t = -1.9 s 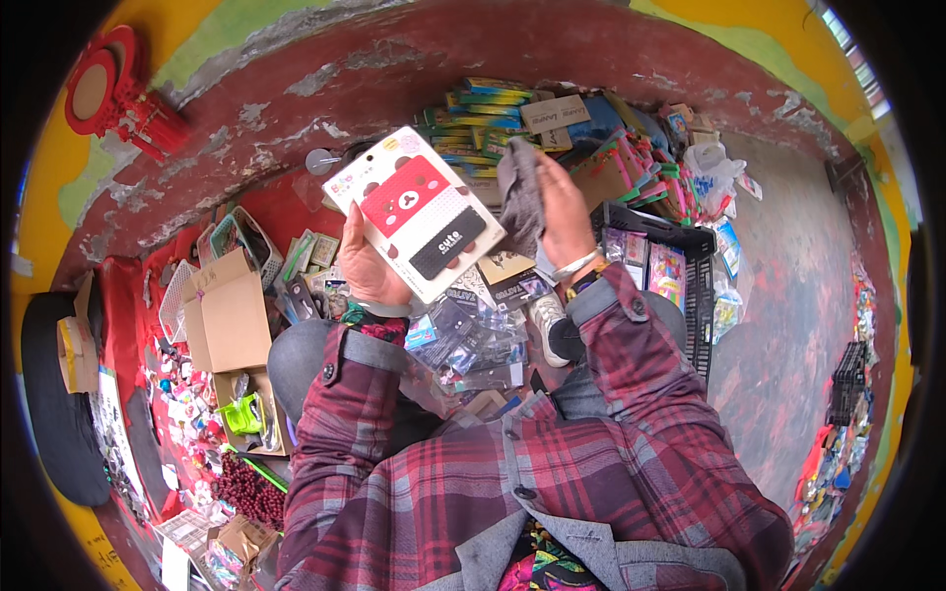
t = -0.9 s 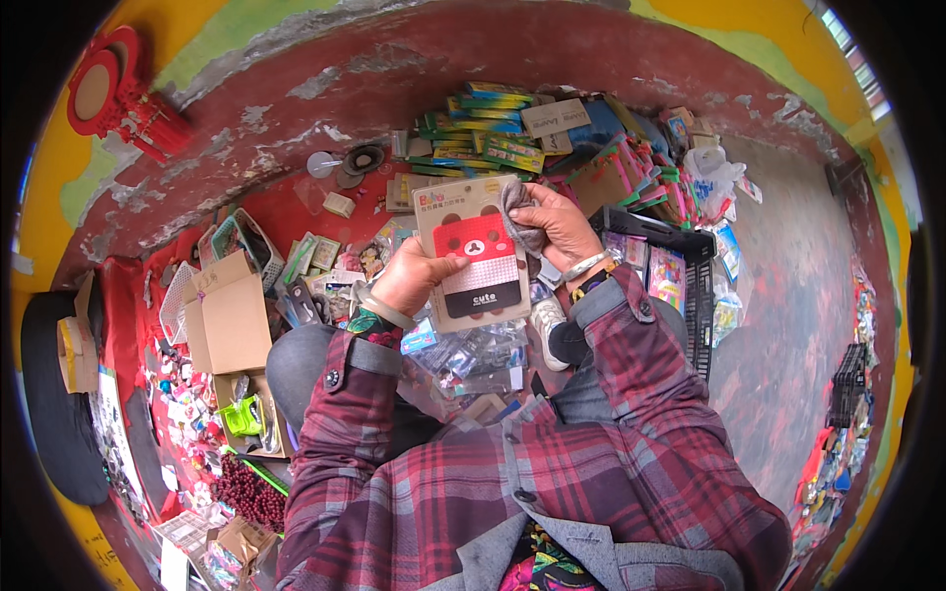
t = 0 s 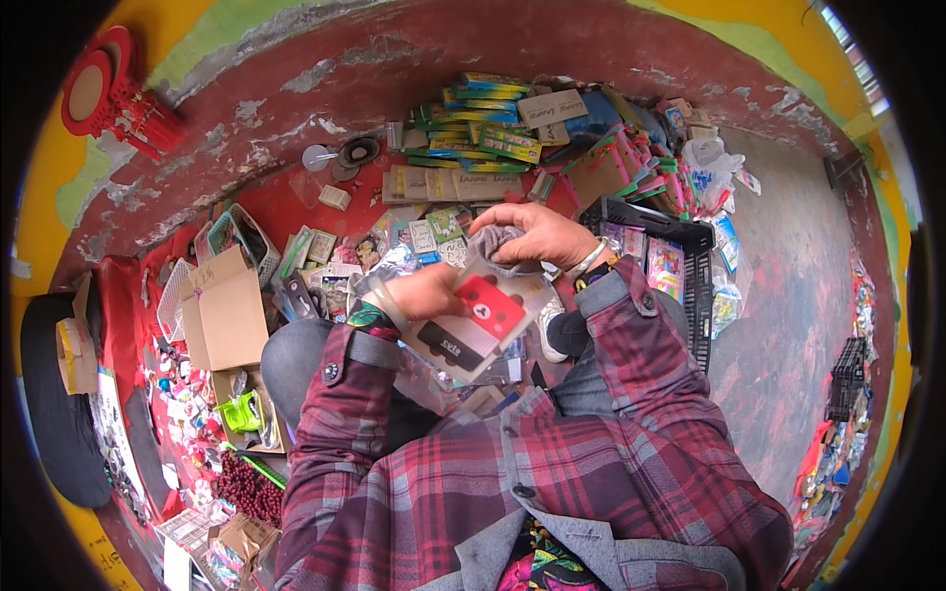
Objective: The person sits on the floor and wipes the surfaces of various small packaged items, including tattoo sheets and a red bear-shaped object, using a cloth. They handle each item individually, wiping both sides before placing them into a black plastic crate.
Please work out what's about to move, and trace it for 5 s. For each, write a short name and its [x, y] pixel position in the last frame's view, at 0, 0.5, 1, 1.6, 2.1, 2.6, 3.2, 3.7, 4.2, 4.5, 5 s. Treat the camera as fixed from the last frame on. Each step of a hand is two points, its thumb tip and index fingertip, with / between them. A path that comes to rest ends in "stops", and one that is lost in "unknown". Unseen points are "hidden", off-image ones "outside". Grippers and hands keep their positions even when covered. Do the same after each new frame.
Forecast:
red bear card package: [476, 316] [483, 196] [426, 182] [438, 195] [472, 225] [482, 249] [486, 289] [486, 291] [485, 288] [462, 267] [454, 265]
gray wiping cloth: [498, 247] [562, 185] [512, 219] [510, 225] [529, 210] [545, 191] [515, 236] [547, 187] [508, 228] [576, 194] [519, 233]
left hand: [466, 314]/[472, 302] [359, 189]/[366, 180] [410, 203]/[404, 183] [421, 212]/[415, 190] [453, 231]/[453, 205] [458, 251]/[461, 228] [467, 290]/[478, 267] [462, 292]/[476, 269] [471, 275]/[477, 261] [437, 253]/[446, 243] [428, 247]/[436, 236]
right hand: [501, 262]/[479, 240] [553, 175]/[547, 162] [505, 208]/[503, 193] [499, 221]/[493, 203] [518, 204]/[513, 186] [541, 183]/[538, 164] [503, 238]/[489, 216] [567, 153]/[551, 151] [493, 224]/[487, 218] [578, 158]/[572, 152] [505, 224]/[493, 222]

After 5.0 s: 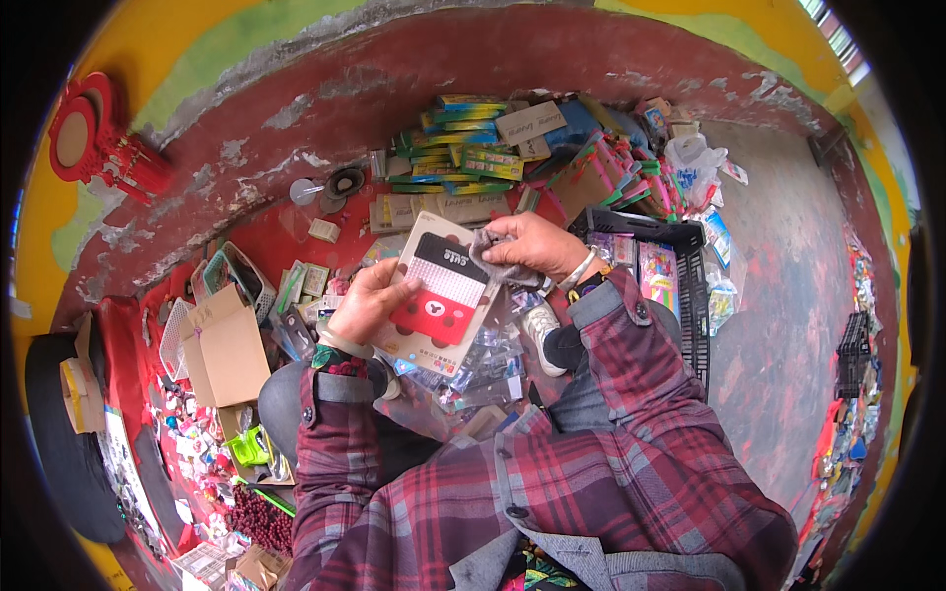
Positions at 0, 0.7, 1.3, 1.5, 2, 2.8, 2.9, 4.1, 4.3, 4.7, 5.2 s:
red bear card package: [439, 294] [400, 257] [394, 264] [413, 255] [425, 277] [419, 281] [421, 282] [386, 251] [430, 291] [391, 252] [438, 290]
gray wiping cloth: [500, 257] [460, 223] [455, 266] [390, 300] [404, 258] [400, 252] [408, 237] [412, 291] [407, 242] [406, 299] [432, 232]
left hand: [412, 279]/[419, 267] [331, 252]/[384, 219] [332, 251]/[384, 217] [354, 255]/[391, 221] [366, 267]/[396, 228] [369, 255]/[404, 222] [374, 254]/[408, 221] [348, 275]/[381, 237] [381, 256]/[413, 221] [375, 273]/[402, 248] [397, 250]/[434, 225]
right hand: [485, 250]/[473, 248] [466, 281]/[445, 267] [475, 263]/[448, 232] [410, 336]/[387, 289] [418, 292]/[403, 249] [419, 290]/[403, 249] [424, 276]/[411, 235] [411, 343]/[381, 314] [426, 272]/[404, 236] [406, 352]/[373, 328] [439, 245]/[428, 204]

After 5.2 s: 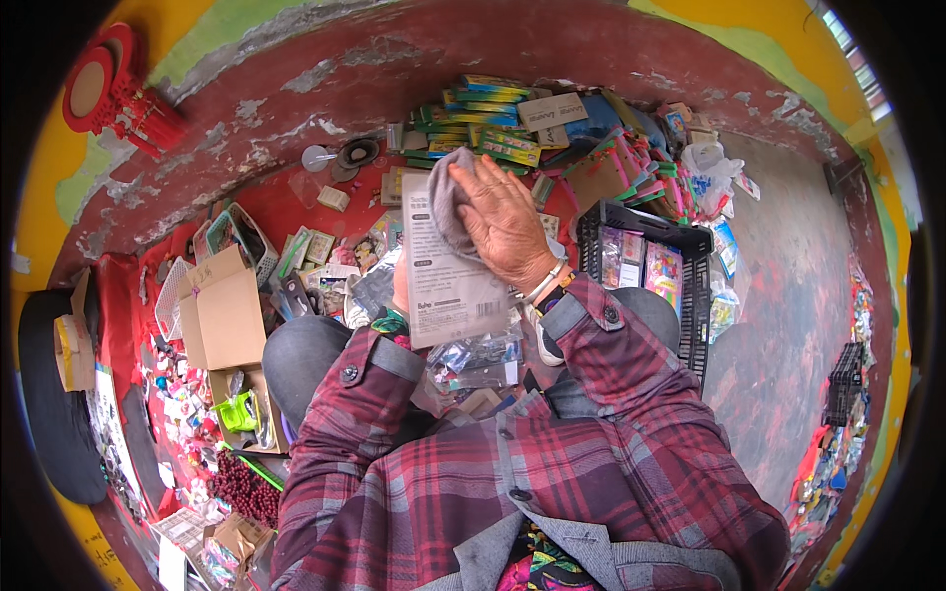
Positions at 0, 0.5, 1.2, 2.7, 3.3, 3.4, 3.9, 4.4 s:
red bear card package: [451, 263] [418, 247] [458, 289] [462, 249] [475, 294] [475, 295] [479, 276] [478, 303]
gray wiping cloth: [452, 202] [450, 208] [497, 230] [558, 163] [478, 250] [484, 246] [513, 213] [491, 262]
left hand: [413, 218]/[454, 197] [377, 227]/[417, 206] [428, 213]/[486, 214] [422, 237]/[436, 224] [461, 264]/[462, 263] [461, 261]/[463, 261] [453, 263]/[460, 257] [463, 290]/[453, 286]
right hand: [458, 216]/[452, 173] [454, 233]/[448, 186] [491, 224]/[477, 190] [578, 148]/[562, 135] [483, 251]/[479, 235] [491, 249]/[487, 233] [518, 201]/[513, 196] [507, 257]/[492, 246]

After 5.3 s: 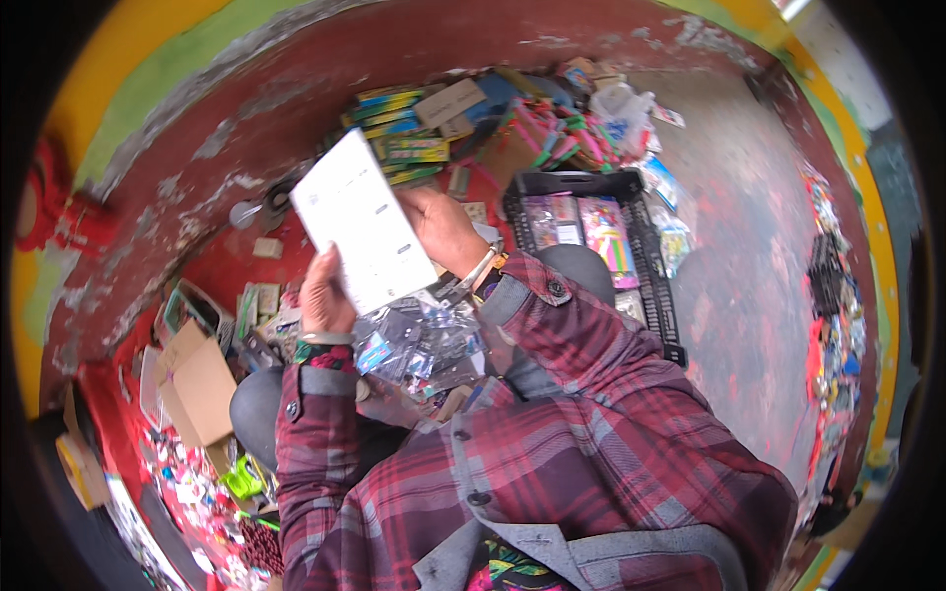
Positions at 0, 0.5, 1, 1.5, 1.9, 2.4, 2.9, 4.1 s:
red bear card package: [362, 222] [594, 149] [615, 334] [616, 342] [613, 350] [593, 297] [546, 232] [547, 211]
gray wiping cloth: [415, 268] [420, 271] [311, 302] [327, 316] [327, 322] [341, 323] [351, 330] [334, 226]
left hand: [330, 251]/[345, 234] [356, 245]/[384, 244] [257, 279]/[273, 274] [286, 289]/[298, 285] [288, 294]/[298, 292] [303, 292]/[315, 299] [313, 300]/[328, 309] [284, 222]/[323, 195]
right hand: [399, 203]/[388, 206] [645, 193]/[633, 192] [628, 346]/[626, 342] [617, 360]/[615, 356] [621, 362]/[621, 358] [609, 318]/[613, 307] [575, 239]/[573, 230] [340, 240]/[322, 204]

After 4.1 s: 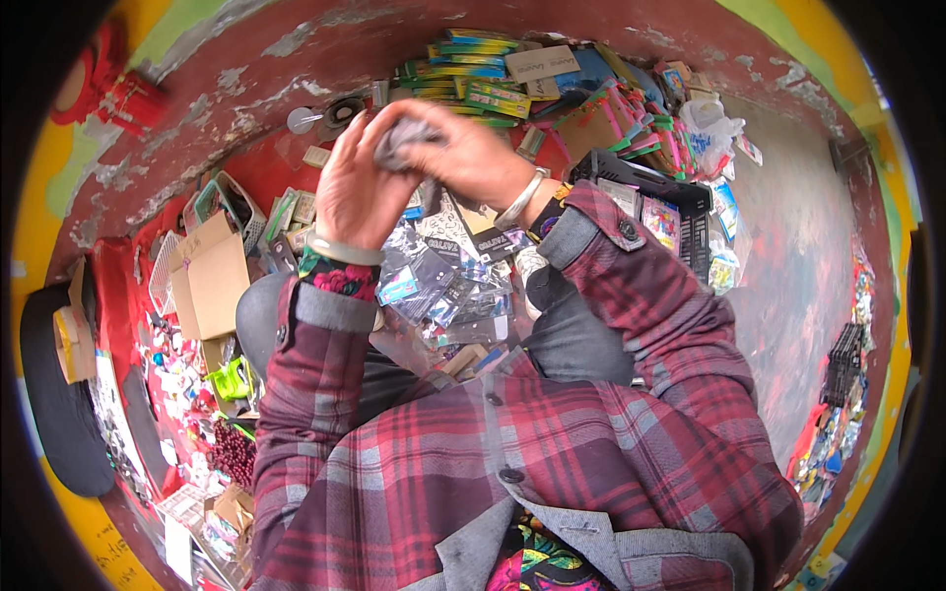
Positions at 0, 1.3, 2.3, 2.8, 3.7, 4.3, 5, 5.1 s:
gray wiping cloth: [405, 143] [467, 178] [467, 182] [473, 157] [472, 173] [455, 72] [362, 117] [364, 124]
black tattoo sheet packet: [404, 270] [392, 249] [402, 235] [388, 184] [383, 112] [403, 134] [433, 124] [439, 125]
left hand: [351, 126]/[401, 109] [392, 279]/[389, 284] [383, 253]/[390, 259] [360, 197]/[362, 191] [293, 127]/[335, 91] [347, 118]/[366, 76] [351, 125]/[387, 103] [348, 128]/[383, 103]
right hand: [408, 158]/[397, 117] [465, 139]/[458, 144] [465, 142]/[459, 147] [486, 112]/[469, 124] [459, 122]/[441, 126] [473, 56]/[481, 33] [388, 144]/[378, 104] [383, 148]/[371, 107]

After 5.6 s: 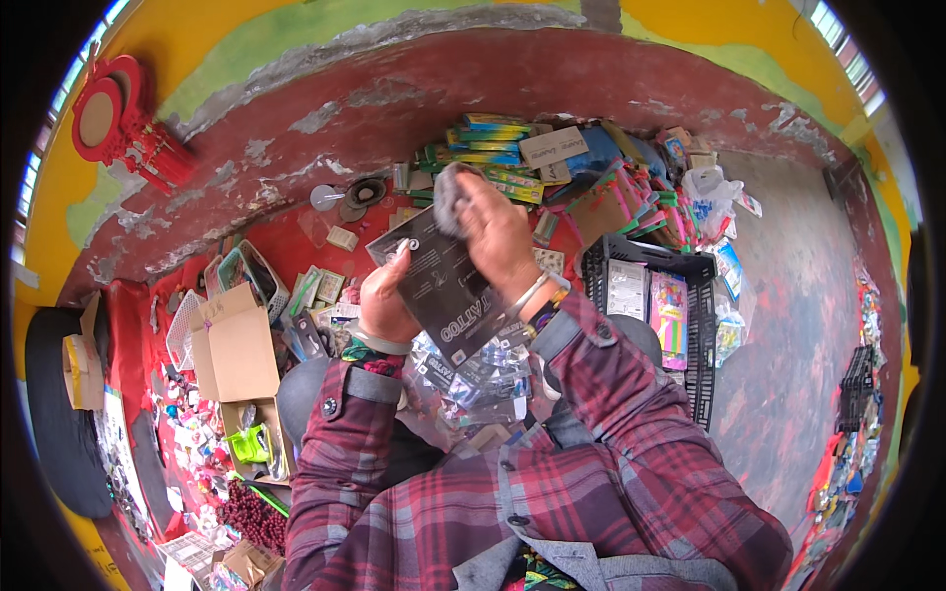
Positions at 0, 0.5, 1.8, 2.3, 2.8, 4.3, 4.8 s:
gray wiping cloth: [451, 199] [493, 207] [428, 253] [449, 233] [428, 260] [451, 238] [447, 237]
black tattoo sheet packet: [446, 281] [426, 281] [461, 318] [464, 320] [466, 326] [464, 324] [473, 314]
left hand: [398, 245]/[435, 230] [357, 251]/[392, 239] [437, 291]/[452, 249] [453, 300]/[469, 260] [440, 294]/[454, 254] [458, 309]/[475, 271] [439, 292]/[453, 253]
right hand: [460, 213]/[459, 184] [502, 196]/[470, 184] [426, 272]/[428, 217] [451, 235]/[458, 230] [431, 268]/[430, 231] [453, 239]/[466, 235] [451, 239]/[453, 210]

